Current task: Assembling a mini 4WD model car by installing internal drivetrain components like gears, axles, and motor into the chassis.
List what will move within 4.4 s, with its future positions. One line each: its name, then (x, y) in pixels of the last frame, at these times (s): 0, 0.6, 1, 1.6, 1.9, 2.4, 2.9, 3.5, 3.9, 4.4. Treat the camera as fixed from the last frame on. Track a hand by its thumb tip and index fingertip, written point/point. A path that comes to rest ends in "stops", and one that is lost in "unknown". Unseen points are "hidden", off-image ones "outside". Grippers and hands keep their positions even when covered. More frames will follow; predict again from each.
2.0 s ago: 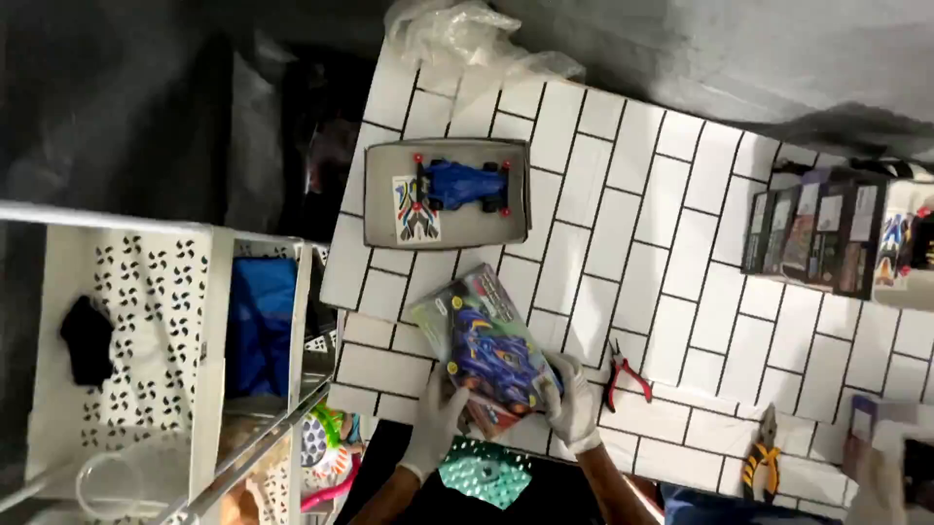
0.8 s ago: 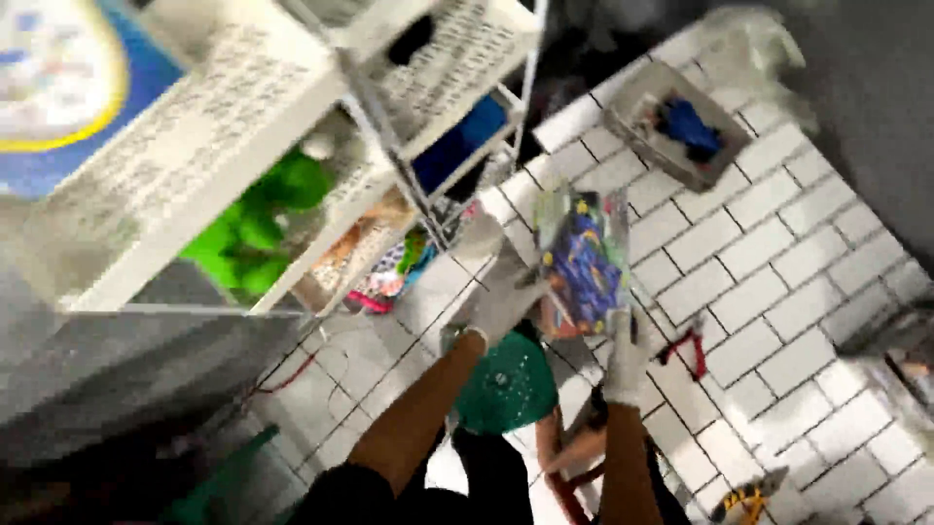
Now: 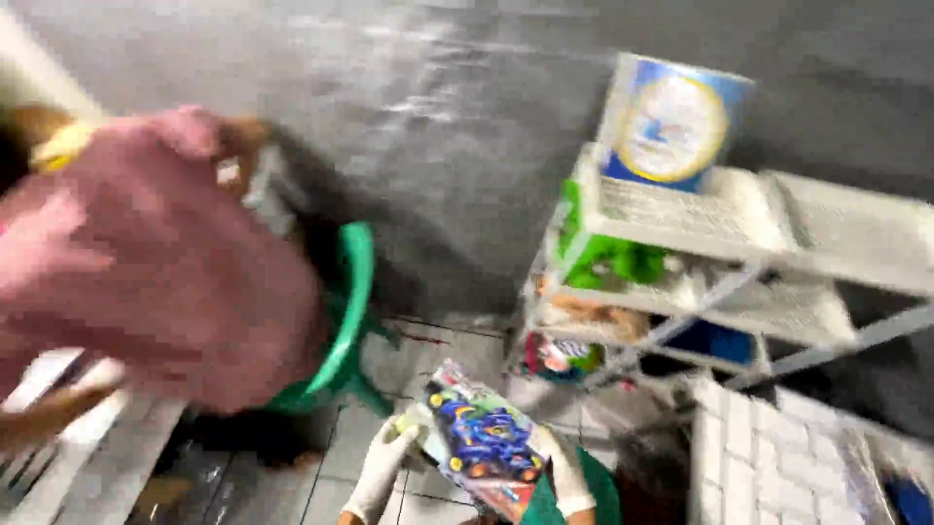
model kit box with blue car picture: (483, 436) outside outside hidden hidden hidden hidden hidden hidden hidden
left hand: (417, 428)/(416, 426) outside outside outside outside unknown
right hand: (541, 429)/(530, 425) outside outside outside outside outside unknown

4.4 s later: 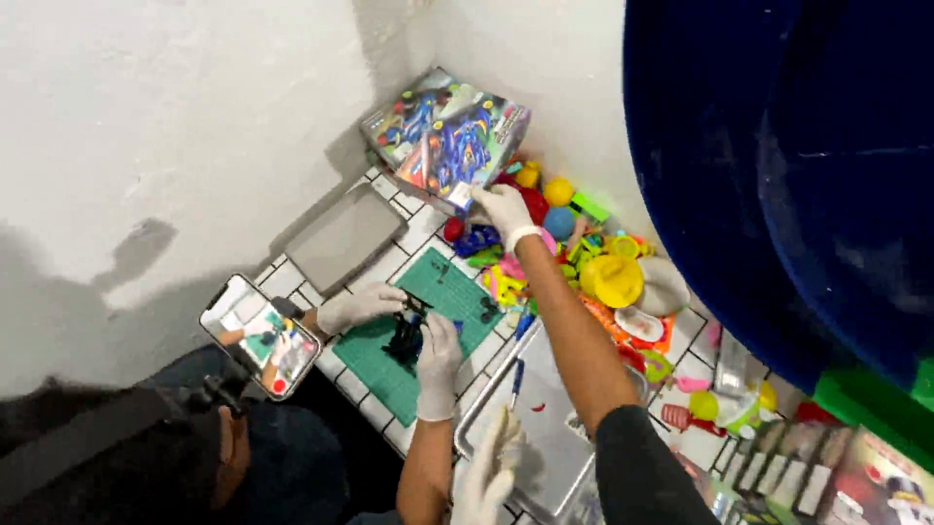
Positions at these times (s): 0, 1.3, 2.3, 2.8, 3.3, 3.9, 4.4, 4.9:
model kit box with blue car picture: (461, 146) (441, 141) hidden hidden hidden hidden hidden hidden
left hand: (497, 495)/(493, 446) outside/(525, 524) outside/(557, 524) unknown
right hand: (462, 189)/(482, 191) (597, 381)/(593, 343) outside outside outside outside unknown

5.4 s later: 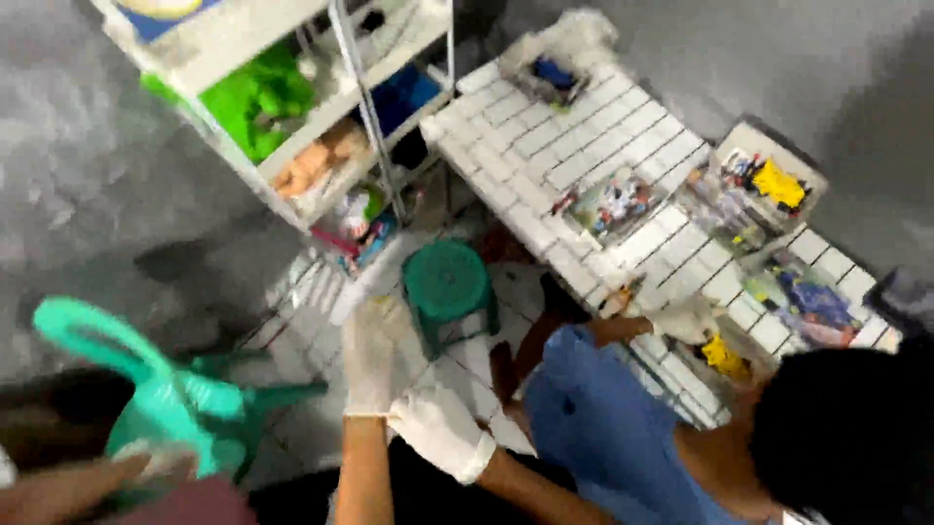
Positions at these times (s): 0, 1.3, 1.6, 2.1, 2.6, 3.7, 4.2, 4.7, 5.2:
gray cardboard box tray: (546, 70) (546, 70) (546, 70) (546, 70) (546, 70) (546, 59) (522, 95) (504, 126) (507, 153)
blue mini 4WD car: (553, 73) (553, 73) (553, 73) (553, 73) (553, 73) (555, 62) (535, 103) (519, 129) (524, 160)
left hand: (357, 310)/(379, 299) (417, 107)/(442, 123) (441, 140)/(450, 153) (462, 149)/(467, 156) (492, 99)/(491, 94) (502, 60)/(502, 56) (481, 87)/(481, 84) (463, 135)/(461, 121) (458, 139)/(466, 142)
right hand: (392, 415)/(407, 425) (402, 195)/(407, 202) (486, 214)/(488, 222) (518, 215)/(532, 215) (532, 210)/(553, 198) (544, 221)/(566, 212) (547, 210)/(565, 202) (548, 209)/(564, 195) (548, 167)/(561, 161)

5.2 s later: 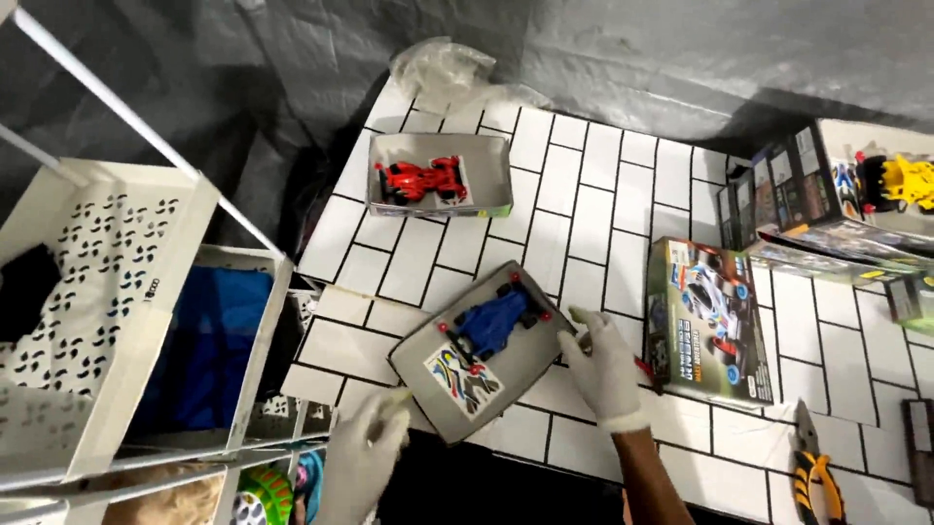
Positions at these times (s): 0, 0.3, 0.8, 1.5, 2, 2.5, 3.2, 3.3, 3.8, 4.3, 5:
gray cardboard box tray: (480, 351) (482, 351) (494, 346) (501, 342) stops
blue mini 4WD car: (493, 322) (503, 318) (502, 318) (499, 349) (502, 362) (505, 369) (504, 312) (506, 312) (497, 318) (490, 328) (490, 331)
left hand: (399, 415)/(412, 399) (508, 354)/(498, 311) (513, 336)/(484, 274) (514, 343)/(492, 301) (522, 360)/(475, 295) (524, 350)/(478, 303) (526, 301)/(520, 282) (529, 298)/(529, 277) (529, 300)/(540, 265) (523, 301)/(535, 270) (524, 305)/(535, 271)
right hand: (563, 335)/(569, 308) (560, 317)/(560, 303) (557, 282)/(553, 275) (550, 273)/(546, 267) (521, 316)/(540, 314) (527, 324)/(536, 319) (550, 280)/(553, 282) (548, 280)/(553, 282) (540, 287)/(552, 292) (537, 305)/(541, 295) (543, 303)/(540, 298)

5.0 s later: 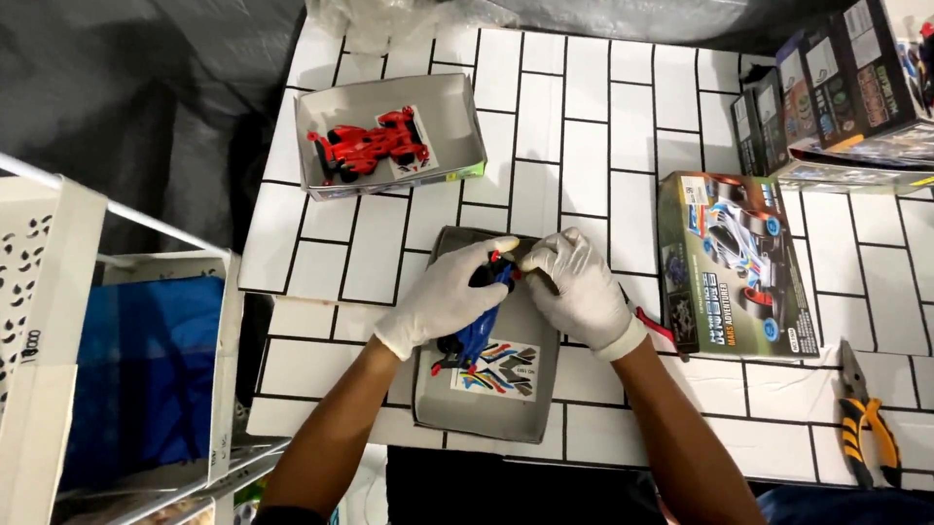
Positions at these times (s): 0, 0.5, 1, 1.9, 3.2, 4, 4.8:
blue mini 4WD car: (474, 314) (490, 322) (490, 325) (490, 319) (453, 272) stops
left hand: (507, 287)/(516, 240) (522, 311)/(529, 253) (523, 306)/(523, 252) (512, 303)/(521, 268) (441, 241)/(423, 186) (447, 243)/(431, 188) (458, 254)/(423, 200)
right hand: (531, 275)/(527, 269) (521, 272)/(522, 277) (518, 274)/(526, 271) (528, 272)/(530, 271) (496, 310)/(509, 308) (495, 325)/(505, 306) (491, 325)/(494, 319)

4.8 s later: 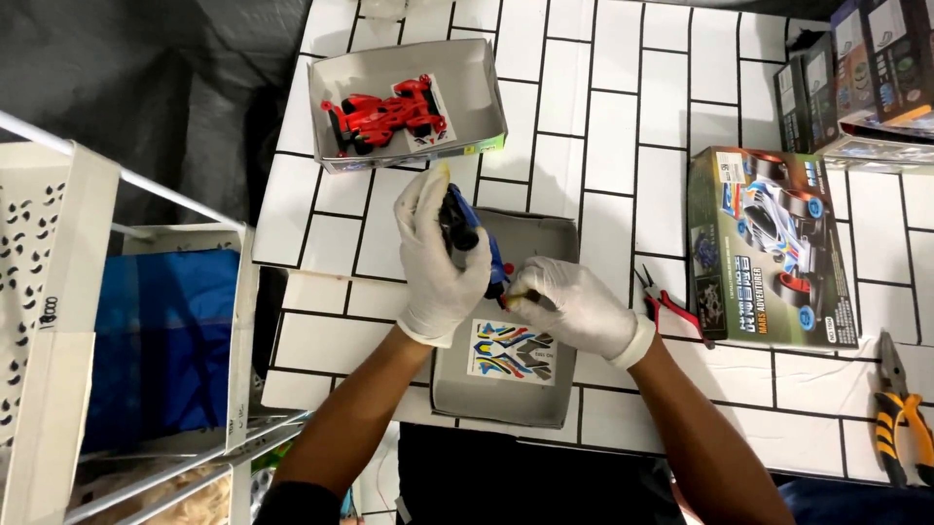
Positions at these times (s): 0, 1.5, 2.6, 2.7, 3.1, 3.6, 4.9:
blue mini 4WD car: (473, 245) (485, 219) (492, 219) (493, 220) (489, 218) stops
left hand: (476, 229)/(440, 170) (471, 213)/(441, 157) (496, 199)/(479, 191) (496, 200)/(479, 192) (496, 194)/(476, 188) (515, 202)/(489, 167) (501, 200)/(480, 172)
right hand: (508, 304)/(511, 298) (521, 267)/(528, 252) (529, 258)/(541, 240) (530, 257)/(542, 240) (531, 259)/(538, 237) (540, 257)/(546, 237) (562, 240)/(557, 247)

